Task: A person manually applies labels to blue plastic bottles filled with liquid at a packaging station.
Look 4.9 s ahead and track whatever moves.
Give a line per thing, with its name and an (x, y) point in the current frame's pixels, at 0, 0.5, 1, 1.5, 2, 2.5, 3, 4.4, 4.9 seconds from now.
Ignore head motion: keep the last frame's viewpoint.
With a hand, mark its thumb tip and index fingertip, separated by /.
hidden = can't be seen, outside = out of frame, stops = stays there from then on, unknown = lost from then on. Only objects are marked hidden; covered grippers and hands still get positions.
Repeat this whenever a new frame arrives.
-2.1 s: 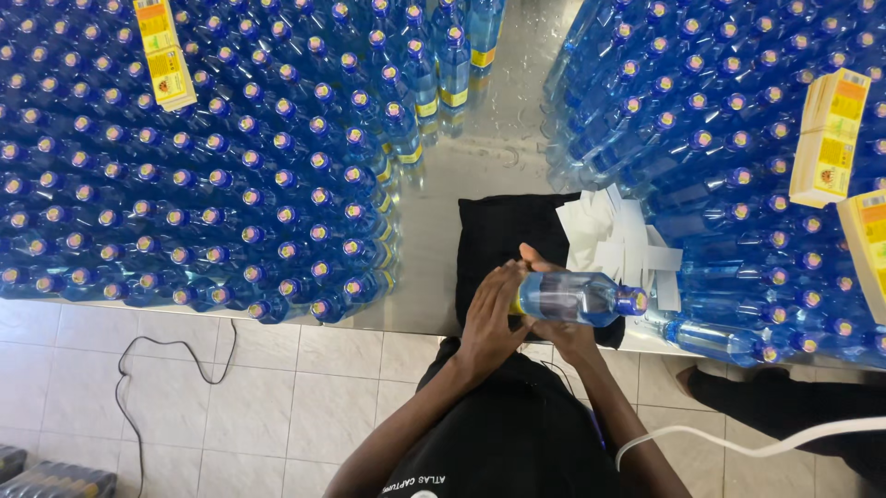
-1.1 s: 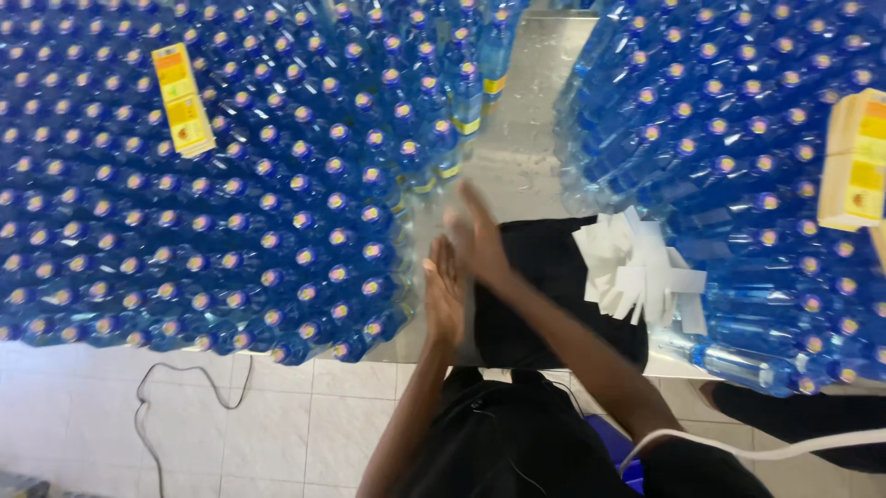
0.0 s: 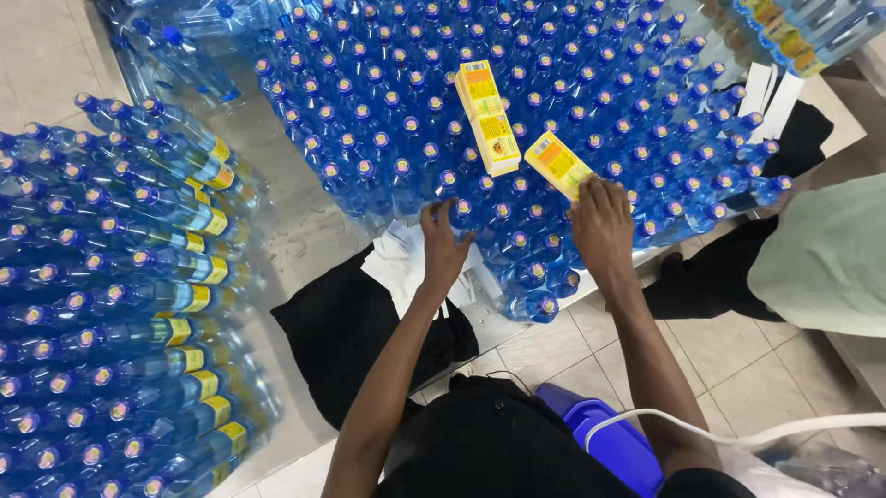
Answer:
blue plastic bottle: (438, 205) (385, 261) (382, 343) (370, 342) stops
yellow label strip: (561, 167) (565, 173) (413, 302) (384, 332) (359, 339) (364, 349) (366, 347) (379, 348) (390, 336)
left hand: (473, 231)/(454, 196) (383, 260)/(333, 248) (374, 311)/(355, 313) (336, 324)/(335, 314) (344, 343)/(346, 337) (349, 345)/(355, 338) (356, 349)/(361, 337) (369, 345)/(368, 324) (399, 361)/(383, 326)
right hand: (572, 203)/(581, 184) (593, 190)/(591, 185) (428, 315)/(431, 289) (400, 335)/(396, 315) (349, 348)/(348, 322) (355, 359)/(351, 336) (365, 341)/(365, 333) (390, 344)/(387, 337) (392, 336)/(389, 332)

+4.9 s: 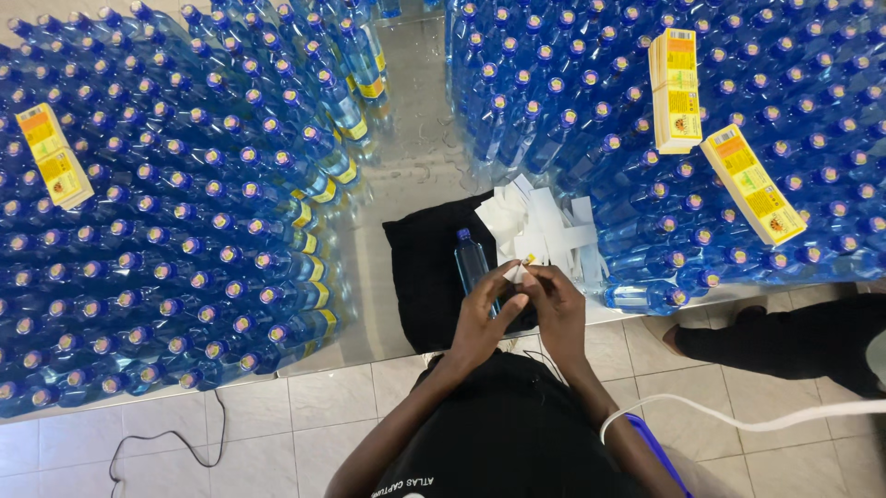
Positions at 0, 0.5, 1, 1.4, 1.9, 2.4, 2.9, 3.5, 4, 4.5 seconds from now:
blue plastic bottle: (475, 274) (475, 274) (475, 274) (475, 274) (475, 274) (475, 274) (475, 274) (475, 274) (471, 278) (440, 280)
yellow label strip: (523, 274) (546, 309) (635, 313) (496, 276) (474, 280) (481, 312) stops
white backing paper strip: (514, 274) (524, 267) (532, 224) hidden hidden hidden hidden hidden hidden hidden
left hand: (526, 299)/(517, 263) (515, 253)/(519, 257) (524, 194)/(515, 181) (480, 256)/(493, 261) (461, 286)/(460, 284) (469, 319)/(459, 317) (468, 317)/(461, 322) (473, 314)/(466, 319) (469, 312)/(464, 318) (437, 276)/(419, 254)
right hand: (525, 275)/(521, 271) (549, 285)/(546, 273) (657, 307)/(657, 295) (520, 319)/(505, 313) (543, 300)/(538, 281) (498, 307)/(506, 306) (495, 306)/(504, 306) (492, 305)/(502, 302) (478, 315)/(502, 297) (485, 335)/(490, 287)

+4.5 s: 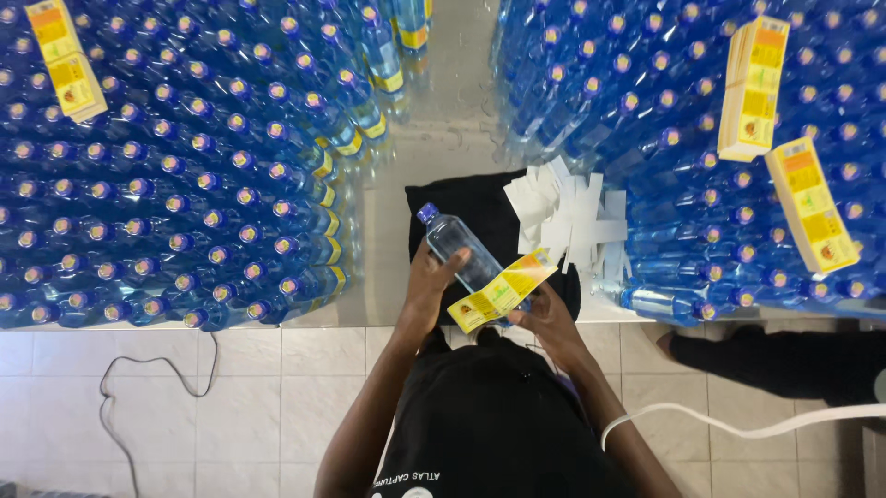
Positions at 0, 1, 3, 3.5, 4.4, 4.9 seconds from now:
blue plastic bottle: (469, 259) (520, 232) hidden hidden hidden hidden
blue plastic bottle: (667, 303) (667, 303) (667, 303) (667, 303) (624, 298) (492, 266)
yellow label strip: (501, 292) (478, 269) hidden hidden hidden hidden
yellow label strip: hidden hidden hidden (804, 192) (852, 205) (546, 254)
left hand: (467, 254)/(449, 227) (461, 280)/(453, 247) (577, 300)/(591, 239) (631, 268)/(620, 215) (625, 307)/(609, 268) (506, 243)/(481, 231)
right hand: (506, 321)/(516, 273) (487, 271)/(498, 239) (607, 210)/(541, 174) (783, 235)/(806, 219) (859, 251)/(862, 247) (562, 268)/(564, 256)

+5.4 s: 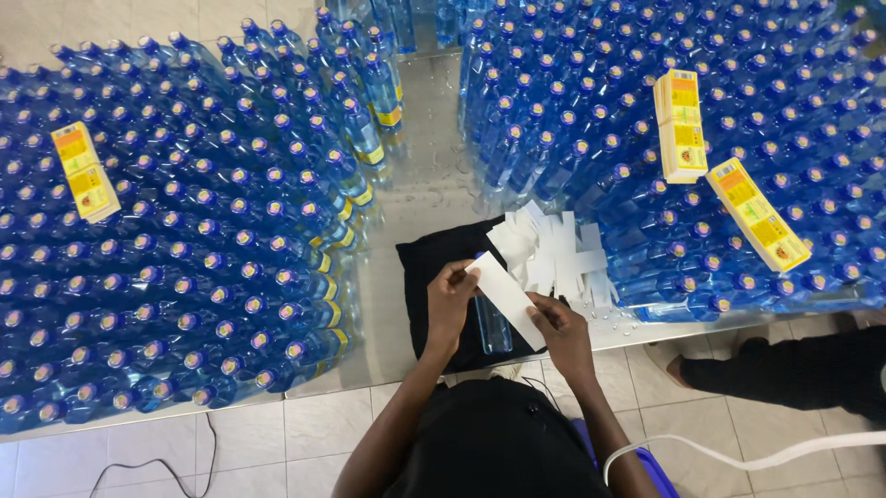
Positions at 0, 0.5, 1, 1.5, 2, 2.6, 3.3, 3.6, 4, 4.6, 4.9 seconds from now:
yellow label strip: (509, 299) (510, 293) (517, 326) (488, 305) (513, 313) (541, 326) (552, 302) (556, 292) (494, 309) (499, 329) (493, 331)
white backing paper strip: hidden hidden hidden hidden hidden (529, 303) (560, 243) hidden hidden hidden hidden
left hand: (477, 269)/(475, 262) (497, 285)/(497, 280) (509, 291)/(507, 284) (469, 271)/(460, 255) (479, 293)/(478, 286) (531, 313)/(532, 292) (549, 210)/(538, 204) (510, 273)/(536, 292) (479, 313)/(477, 310) (486, 332)/(482, 338) (482, 333)/(475, 341)
right hand: (528, 308)/(530, 292) (499, 296)/(506, 270) (525, 292)/(520, 282) (546, 330)/(535, 333) (549, 293)/(543, 291) (545, 306)/(540, 301) (685, 341)/(680, 334) (565, 328)/(555, 317) (549, 327)/(545, 303) (523, 328)/(525, 335) (514, 331)/(518, 331)

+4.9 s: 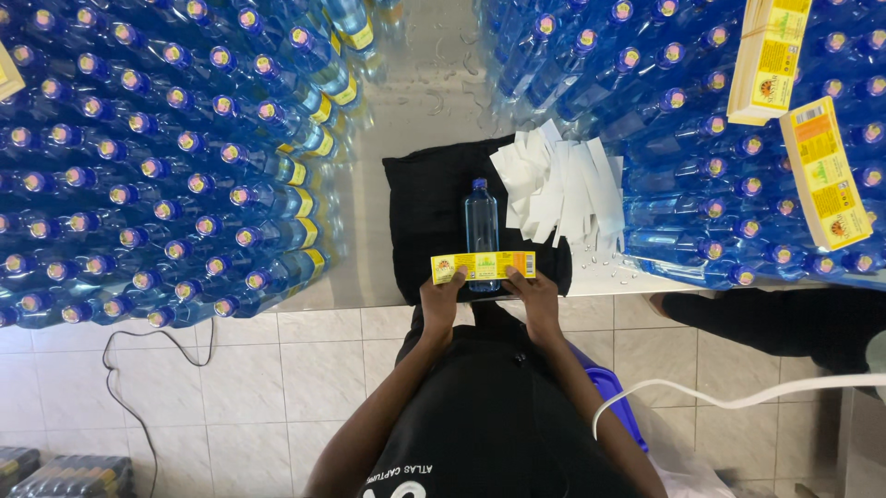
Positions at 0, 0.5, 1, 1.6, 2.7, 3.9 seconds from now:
blue plastic bottle: (482, 235) (482, 235) (482, 235) (483, 234) (468, 238) (552, 273)
yellow label strip: (483, 267) (483, 266) (483, 266) (485, 261) (496, 266) (488, 285)
left hand: (470, 270)/(462, 276) (468, 270)/(462, 274) (468, 270)/(461, 274) (476, 266)/(466, 271) (491, 246)/(453, 214) (503, 290)/(492, 259)
right hand: (505, 269)/(510, 267) (505, 268)/(507, 270) (504, 268)/(506, 269) (491, 271)/(507, 262) (479, 273)/(508, 225) (495, 312)/(490, 253)

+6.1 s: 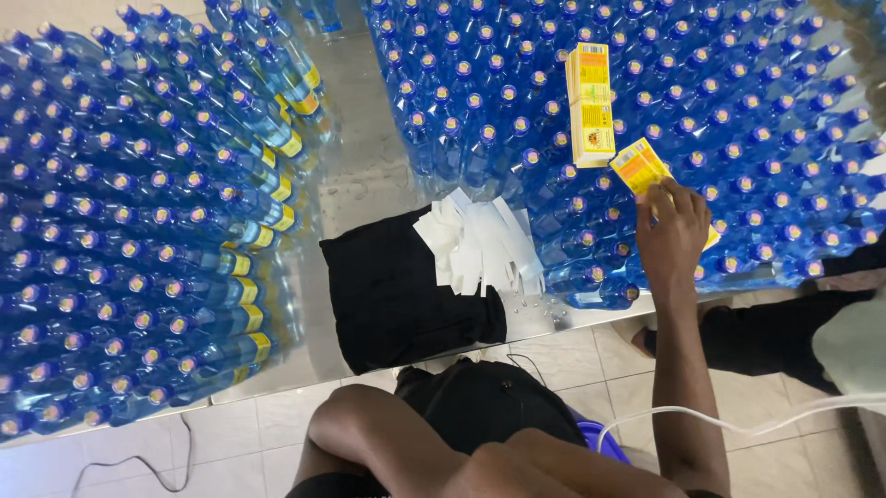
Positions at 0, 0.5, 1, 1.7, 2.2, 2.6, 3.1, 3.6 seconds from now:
blue plastic bottle: (604, 295) (604, 295) (604, 295) (590, 282) (482, 294) (417, 286) (375, 286) (375, 286)
yellow label strip: (659, 188) (668, 182) (609, 258) (444, 313) (391, 328) (355, 355) (361, 302) (397, 329)
left hand: (800, 359)/(820, 356) (492, 417)/(471, 348) unknown
right hand: (648, 189)/(654, 178) (650, 184)/(660, 175) (619, 250)/(626, 244) (581, 267)/(608, 258) (477, 260)/(494, 254) (396, 243)/(417, 245) (379, 294)/(380, 281) (390, 286)/(398, 266)

